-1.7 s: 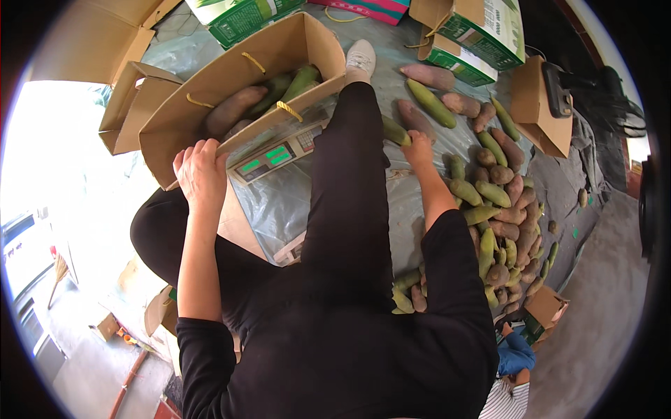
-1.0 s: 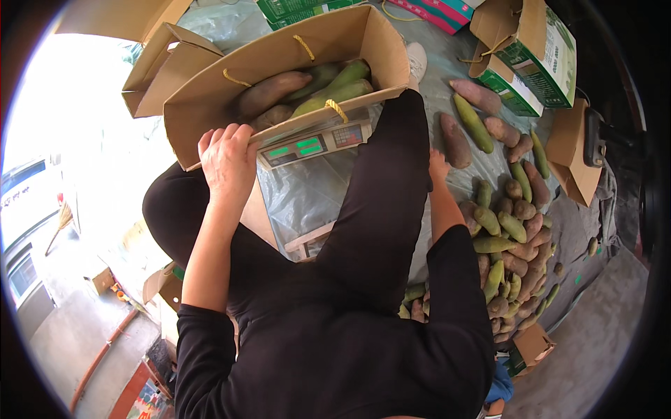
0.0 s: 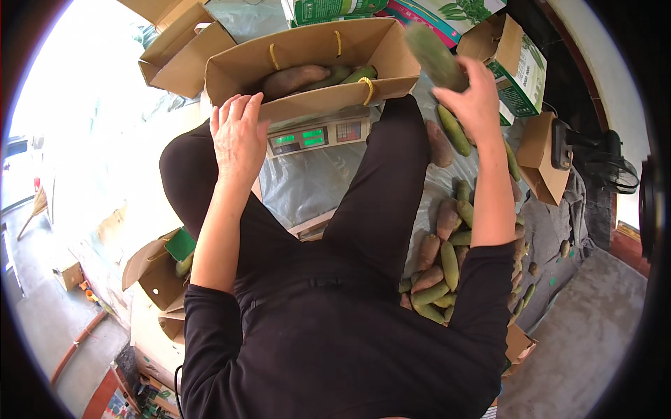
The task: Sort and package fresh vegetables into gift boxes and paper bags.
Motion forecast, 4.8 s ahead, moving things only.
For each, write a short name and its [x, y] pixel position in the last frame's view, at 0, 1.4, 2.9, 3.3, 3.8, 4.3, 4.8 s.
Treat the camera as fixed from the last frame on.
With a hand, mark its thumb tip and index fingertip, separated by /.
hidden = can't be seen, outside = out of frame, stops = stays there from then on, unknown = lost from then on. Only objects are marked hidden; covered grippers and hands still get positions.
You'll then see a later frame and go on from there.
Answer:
long green radish with root tail: [434, 57] [293, 84] stops
plump green radish: hidden [447, 263] [443, 256] [438, 257] [467, 205] [410, 55] [346, 73]
right hand: [442, 91]/[456, 62] [391, 228]/[392, 228] [444, 267]/[455, 254] [441, 266]/[448, 253] [458, 212]/[476, 199] [406, 72]/[434, 31] [435, 100]/[442, 85]

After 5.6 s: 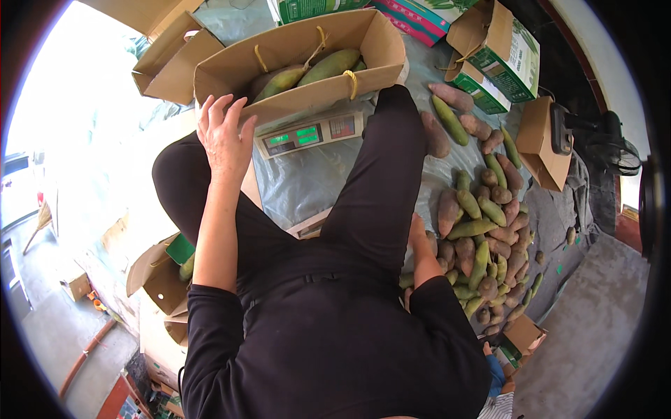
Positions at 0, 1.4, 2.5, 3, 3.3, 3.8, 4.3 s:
cardboard gift box with yellow rope handles: [300, 67] [285, 67] [122, 176] [152, 242] [167, 234] [119, 256] [119, 256]
left hand: [247, 121]/[239, 103] [213, 107]/[211, 116] [120, 218]/[121, 216] [141, 284]/[141, 284] [124, 255]/[121, 255] [147, 139]/[147, 124] [215, 104]/[216, 93]
right hand: [399, 220]/[400, 213] [390, 45]/[405, 51] [177, 109]/[187, 105] [154, 201]/[163, 191] [170, 112]/[178, 112] [408, 64]/[409, 73] [459, 99]/[463, 97]

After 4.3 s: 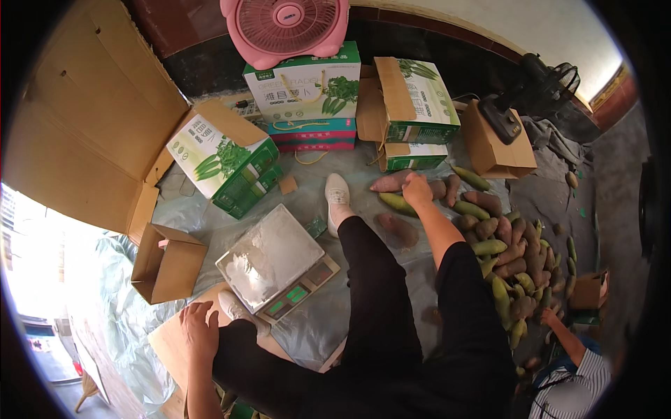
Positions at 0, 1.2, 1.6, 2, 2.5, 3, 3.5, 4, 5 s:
green and white gift box with open flaps: [409, 100] [434, 120] [466, 175] [397, 134] [198, 318] [144, 259] [242, 264] [249, 262] [251, 263]
left hand: [214, 314]/[210, 304] [208, 311]/[207, 306] [207, 317]/[204, 310] [188, 319]/[189, 309] [137, 291]/[146, 264] [164, 291]/[160, 273] [248, 308]/[246, 299] [248, 306]/[243, 287] [252, 316]/[234, 290]
right hand: [406, 187]/[408, 181] [475, 157]/[484, 148] [536, 142]/[532, 140] [499, 97]/[489, 91] [224, 337]/[206, 337] [374, 257]/[364, 247] [428, 274]/[424, 269] [422, 318]/[418, 316] [425, 371]/[424, 365]

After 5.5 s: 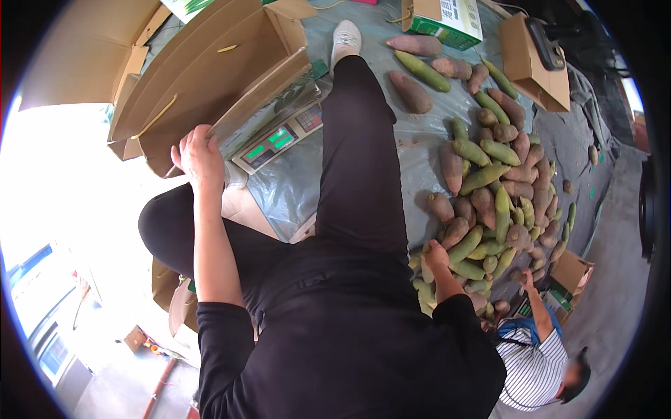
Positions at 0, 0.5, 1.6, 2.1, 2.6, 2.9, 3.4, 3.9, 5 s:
green and white gift box with open flaps: [218, 92] [218, 89] [223, 83] [224, 90] [227, 88] [233, 84] [224, 88] [218, 90] [227, 91]
green radish: [428, 268] [472, 148] hidden hidden hidden hidden hidden [256, 102] hidden
reddish-brown radish: [440, 207] [440, 207] hidden [443, 201] [433, 207] [433, 213] [438, 179] [335, 10] hidden
left hand: [211, 141]/[208, 129] [216, 139]/[215, 130] [215, 141]/[213, 130] [209, 141]/[207, 131] [204, 142]/[203, 133] [208, 142]/[206, 132] [220, 145]/[218, 135] [219, 147]/[223, 138] [214, 143]/[213, 133]
right hand: [422, 254]/[428, 244] [480, 153]/[489, 136] [349, 58]/[350, 39] [446, 196]/[452, 190] [433, 214]/[446, 194] [429, 217]/[426, 202] [433, 190]/[446, 169] [381, 53]/outside [423, 127]/[425, 116]

